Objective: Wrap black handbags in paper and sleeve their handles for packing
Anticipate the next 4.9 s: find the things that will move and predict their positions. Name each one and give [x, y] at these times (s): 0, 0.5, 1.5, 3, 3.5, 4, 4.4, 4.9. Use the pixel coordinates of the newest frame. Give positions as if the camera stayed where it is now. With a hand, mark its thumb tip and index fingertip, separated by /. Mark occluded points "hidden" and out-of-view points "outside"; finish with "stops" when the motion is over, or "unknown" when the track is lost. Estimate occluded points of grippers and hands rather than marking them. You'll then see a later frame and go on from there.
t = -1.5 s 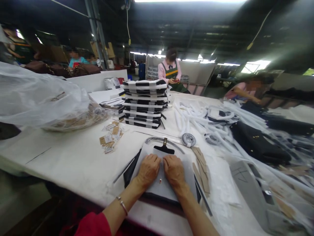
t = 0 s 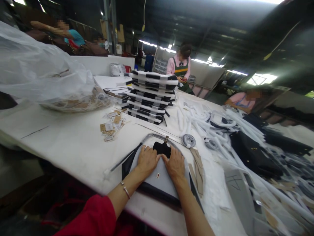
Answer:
left hand: [160, 155]/[155, 154] [156, 154]/[155, 154] [143, 153]/[151, 147] [154, 192]/[160, 188] [150, 189]/[159, 185] [156, 190]/[162, 184] [148, 193]/[157, 188] [155, 183]/[156, 169]
right hand: [164, 153]/[170, 147] [163, 157]/[163, 151] [161, 180]/[156, 178] [158, 179]/[155, 180] [159, 177]/[158, 178] [169, 183]/[166, 176] [165, 202]/[162, 179] [167, 196]/[164, 177]

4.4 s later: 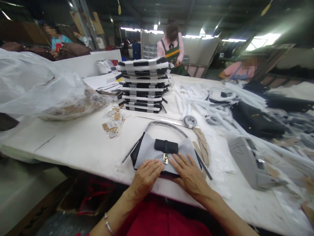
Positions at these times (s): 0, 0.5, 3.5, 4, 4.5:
black handbag with gold clasp: [166, 154] [166, 152] hidden hidden [158, 147]
white wrapping paper sheet: [166, 155] [166, 153] hidden hidden [160, 146]
white foam tube: hidden hidden [178, 101] [177, 93] [199, 127]
left hand: [157, 172]/[165, 166] [162, 162]/[161, 151] unknown
right hand: [175, 176]/[169, 159] [175, 171]/[170, 157] [185, 106]/[183, 107] [177, 103]/[178, 102] [203, 127]/[197, 129]

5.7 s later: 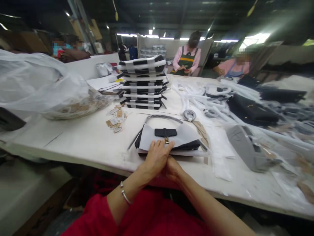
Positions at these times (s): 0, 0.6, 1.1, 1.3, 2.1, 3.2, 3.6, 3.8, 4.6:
black handbag with gold clasp: [167, 139] [166, 139] [166, 139] [167, 140] [167, 140] [168, 137] [165, 135] [164, 136] [163, 134]
white wrapping paper sheet: [167, 138] [166, 139] [166, 139] [167, 140] [167, 140] [168, 133] [164, 133] [164, 132] [162, 129]
left hand: [165, 151]/[173, 142] [158, 150]/[171, 143] [160, 150]/[171, 144] [161, 151]/[172, 145] [162, 155]/[169, 149] [161, 141]/[172, 136] [163, 146]/[170, 133] [162, 141]/[170, 133] [161, 139]/[167, 135]
right hand: [156, 153]/[154, 152] [203, 152]/[203, 156] [198, 154]/[200, 160] [197, 159]/[198, 159] [180, 152]/[171, 146] [179, 144]/[176, 133] [177, 139]/[170, 134] [176, 139]/[169, 134] [171, 140]/[166, 134]

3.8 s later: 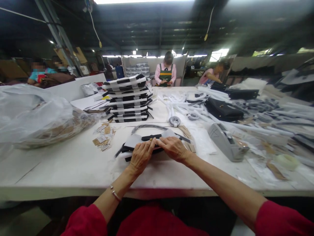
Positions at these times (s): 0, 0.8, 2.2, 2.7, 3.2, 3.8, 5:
black handbag with gold clasp: [151, 144] [149, 143] [151, 145] [150, 145] [149, 144] [148, 144] [140, 138]
white wrapping paper sheet: [150, 141] [148, 139] [150, 141] [148, 141] [147, 141] [144, 142] [130, 137]
clear plastic strip: hidden hidden hidden [205, 152] [205, 152] [205, 152] [170, 157]
right hand: [162, 146]/[156, 142] [158, 148]/[153, 143] [159, 148]/[154, 144] [202, 212]/[198, 212] outside [204, 151]/[203, 145] [168, 178]/[170, 179]

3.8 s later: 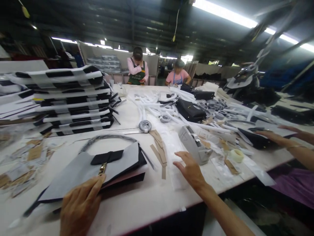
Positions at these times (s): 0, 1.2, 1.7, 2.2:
black handbag with gold clasp: [101, 172] [84, 167] [88, 166] [106, 172]
white wrapping paper sheet: [93, 171] [62, 170] [71, 164] [102, 169]
white foam tube: hidden [99, 163] [100, 165] [112, 184]
clear plastic strip: [176, 164] [134, 185] [128, 197] [115, 225]
left hand: [98, 188]/[104, 177] [79, 179]/[80, 165] [80, 177]/[80, 168] [92, 193]/[105, 179]
right hand: [176, 162]/[175, 156] [128, 223]/[132, 221] [124, 172]/[133, 153] [149, 141]/[146, 141]

